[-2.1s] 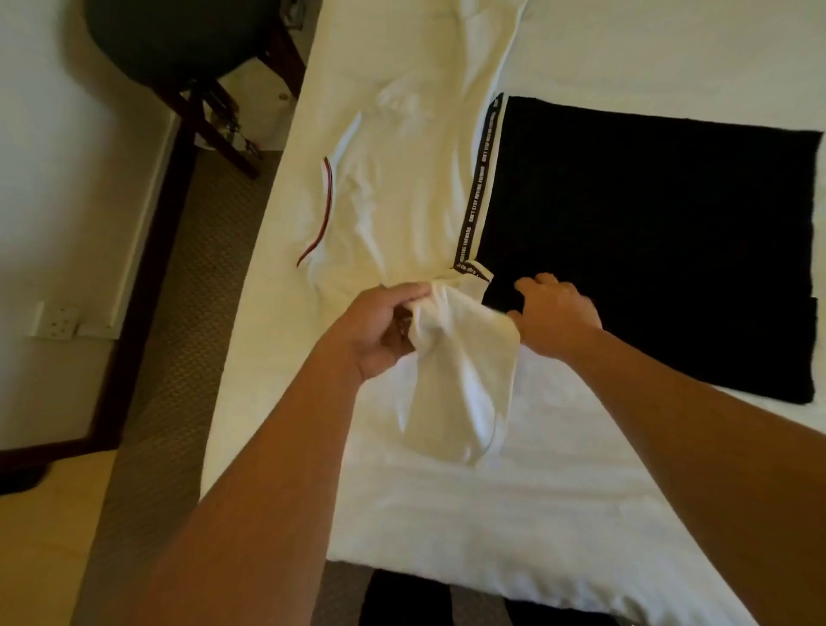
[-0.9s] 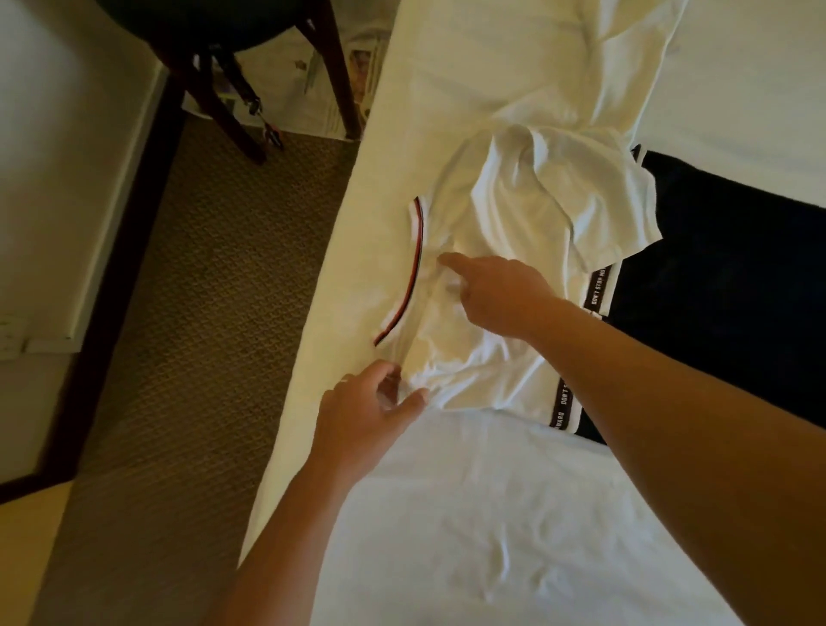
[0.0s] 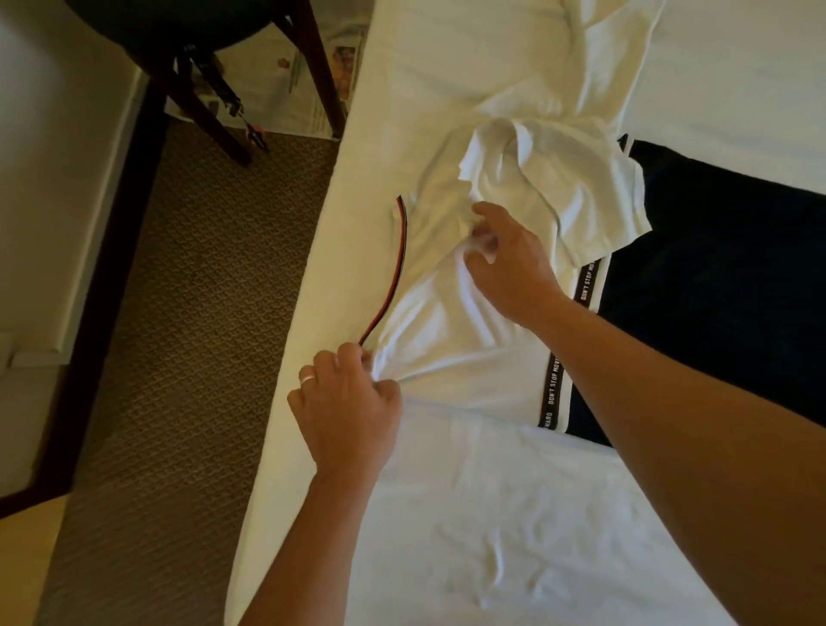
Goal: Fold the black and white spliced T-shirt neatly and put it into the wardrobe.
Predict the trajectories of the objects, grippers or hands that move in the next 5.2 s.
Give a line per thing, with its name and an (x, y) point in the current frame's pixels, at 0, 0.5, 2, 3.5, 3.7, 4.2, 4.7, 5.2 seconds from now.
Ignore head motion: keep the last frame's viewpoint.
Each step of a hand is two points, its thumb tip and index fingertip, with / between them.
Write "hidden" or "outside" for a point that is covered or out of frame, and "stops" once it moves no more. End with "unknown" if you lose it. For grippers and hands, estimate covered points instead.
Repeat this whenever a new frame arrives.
black and white long-sleeved T-shirt: (600, 284) (597, 312) (695, 334) (690, 341) (683, 344) (684, 340) (682, 335) (692, 311)
left hand: (374, 388)/(361, 364) (472, 340)/(430, 296) (530, 324)/(519, 298) (608, 417)/(606, 372) (625, 434)/(607, 383) (624, 411)/(599, 353) (620, 419)/(599, 357) (489, 362)/(458, 353)
right hand: (475, 252)/(473, 212) (549, 234)/(573, 216) outside outside outside outside (801, 432)/outside (603, 298)/(581, 293)

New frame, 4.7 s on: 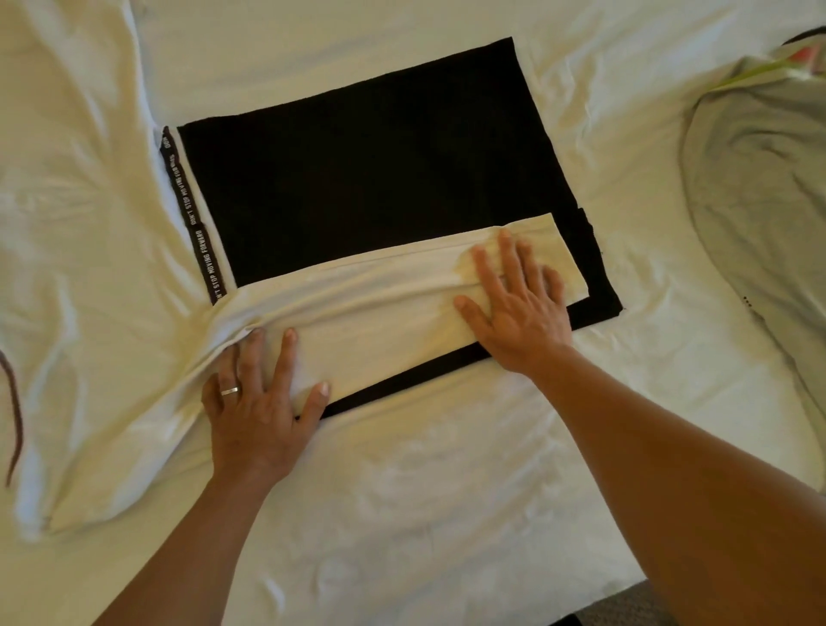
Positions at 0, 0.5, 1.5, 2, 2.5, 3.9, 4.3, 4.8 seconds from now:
black and white long-sleeved T-shirt: (310, 284) (267, 269) (230, 290) (234, 294) (267, 284) (349, 369) (346, 369) (361, 372)
left hand: (318, 387)/(284, 340) (112, 438)/(125, 433) (84, 431)/(93, 457) (105, 435)/(88, 444) (157, 464)/(167, 413) (240, 326)/(235, 314) (225, 265)/(221, 238) (196, 290)/(192, 286)
right hand: (465, 297)/(485, 244) (195, 305)/(192, 307) (225, 437)/(227, 430) (225, 459)/(219, 429) (457, 372)/(424, 320) (474, 230)/(468, 220) (493, 194)/(469, 136) (536, 180)/(531, 164)

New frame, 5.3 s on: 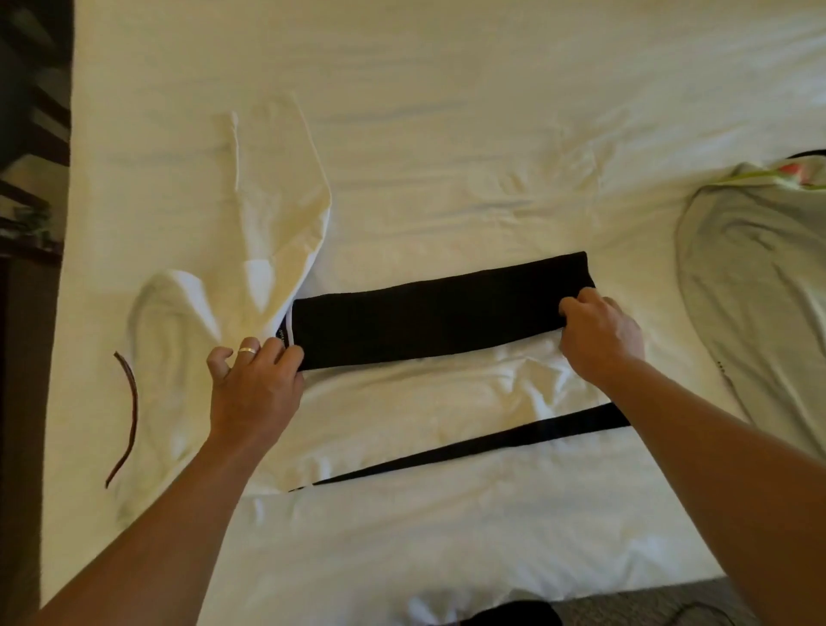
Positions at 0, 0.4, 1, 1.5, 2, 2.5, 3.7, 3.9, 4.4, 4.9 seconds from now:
black and white long-sleeved T-shirt: (361, 381) (361, 387) (373, 380) (357, 381) (319, 382) (265, 372) (323, 434) (309, 447) (294, 454) (293, 456)
left hand: (282, 369)/(282, 368) (330, 368)/(313, 381) (399, 352)/(369, 309) (328, 349)/(316, 323) (212, 390)/(201, 350) (211, 386)/(202, 346) outside outside (218, 575)/(224, 588) (188, 576)/(229, 562)
right hand: (578, 324)/(569, 319) (552, 322)/(563, 326) (492, 321)/(501, 279) (468, 304)/(471, 264) (295, 219)/(329, 200) (261, 201)/(257, 209) (263, 526)/(270, 538) (239, 528)/(285, 508) (264, 528)/(271, 559) (269, 512)/(274, 516)

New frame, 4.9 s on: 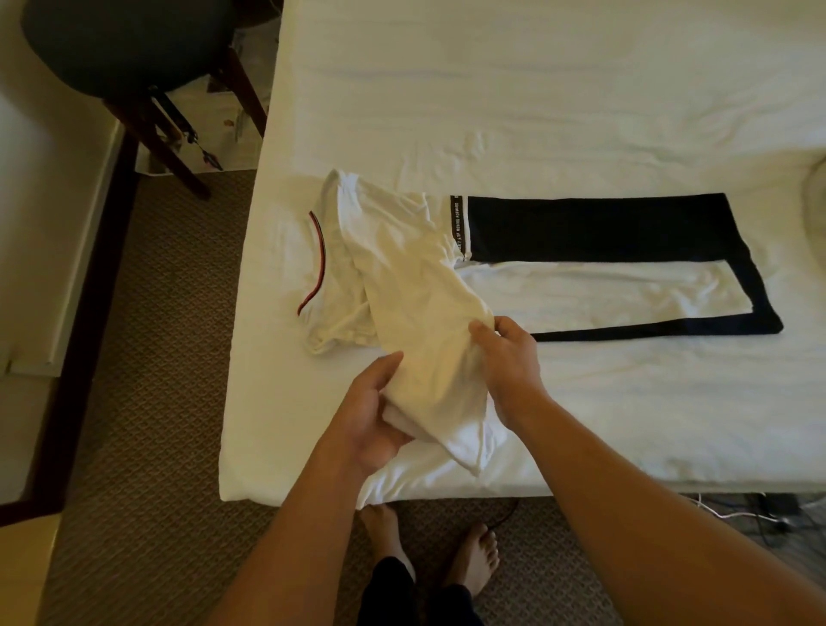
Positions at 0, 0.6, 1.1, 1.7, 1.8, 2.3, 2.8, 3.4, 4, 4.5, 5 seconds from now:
black and white long-sleeved T-shirt: (523, 265) (521, 268) (518, 271) (518, 270) (518, 270) (508, 258) (474, 244) (476, 236) (488, 249) (508, 256) (520, 269)
left hand: (409, 359)/(432, 364) (426, 473)/(426, 508) (396, 474)/(386, 497) (368, 373)/(372, 379) (369, 376)/(373, 383) (308, 266)/(312, 280) (322, 196)/(316, 196) (337, 170)/(324, 190) (366, 229)/(360, 200) (342, 240)/(334, 218) (376, 373)/(366, 385)
right hand: (474, 325)/(471, 336) (449, 396)/(447, 396) (469, 454)/(488, 460) (475, 363)/(476, 365) (475, 357)/(478, 358) (393, 257)/(407, 260) (347, 228)/(350, 233) (424, 192)/(427, 187) (400, 230)/(415, 206) (436, 261)/(451, 239) (495, 340)/(509, 314)

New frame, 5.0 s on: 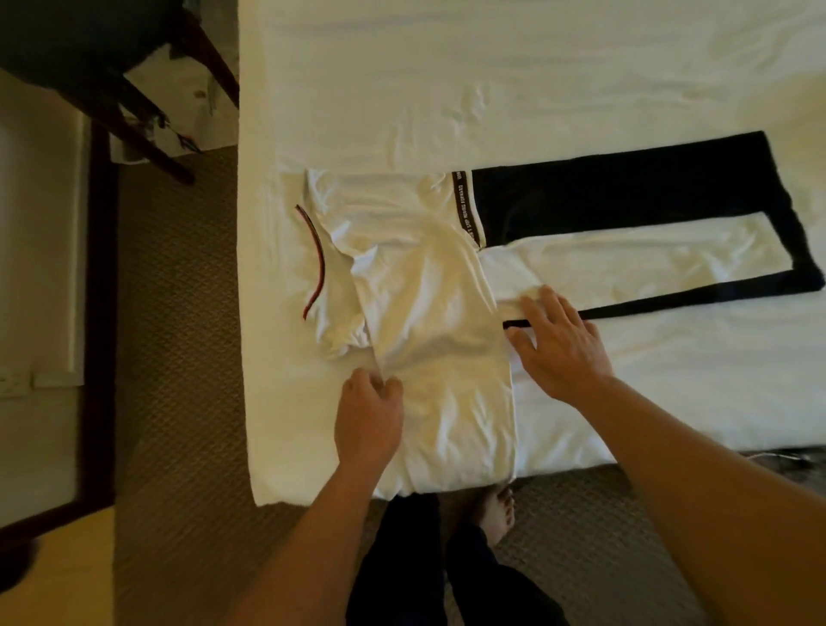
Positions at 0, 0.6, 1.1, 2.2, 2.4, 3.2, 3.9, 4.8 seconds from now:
black and white long-sleeved T-shirt: (536, 248) (562, 252) (529, 246) (534, 236) (541, 234) (542, 230) (546, 238) (552, 231)
left hand: (393, 375)/(384, 387) (528, 274)/(524, 282) (441, 236)/(426, 210) (446, 192)/(433, 208) (456, 163)/(446, 183) (520, 214)/(483, 192) (521, 215)/(484, 191) (530, 217)/(495, 185)
right hand: (513, 328)/(525, 297) (606, 277)/(604, 274) (509, 320)/(524, 274) (716, 173)/(705, 180) (744, 158)/(729, 171) (743, 151)/(746, 172) (698, 183)/(694, 177) (688, 164)/(702, 142)

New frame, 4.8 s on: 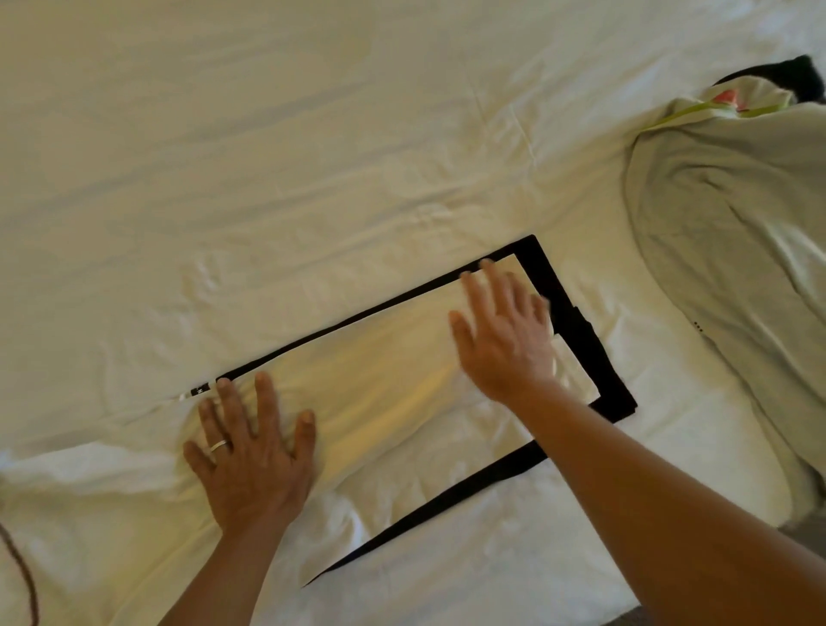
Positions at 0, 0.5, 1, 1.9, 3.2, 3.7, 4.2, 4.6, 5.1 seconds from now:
black and white long-sleeved T-shirt: (323, 445) (303, 463) (294, 469) (282, 470) (316, 472) (223, 512) (101, 566) (147, 543) (156, 537)
left hand: (302, 419)/(256, 380) (280, 431)/(241, 392) (105, 535)/(101, 484) (162, 480)/(110, 445) (369, 414)/(325, 386) (284, 469)/(283, 440) outside (19, 597)/(20, 571) (20, 595)/(13, 613)
right hand: (457, 312)/(470, 272) (422, 362)/(442, 309) (230, 532)/(229, 514) (225, 502)/(236, 480) (516, 344)/(514, 335) (341, 428)/(349, 388) (132, 554)/(158, 458) (156, 564)/(169, 478) (172, 517)/(196, 455)

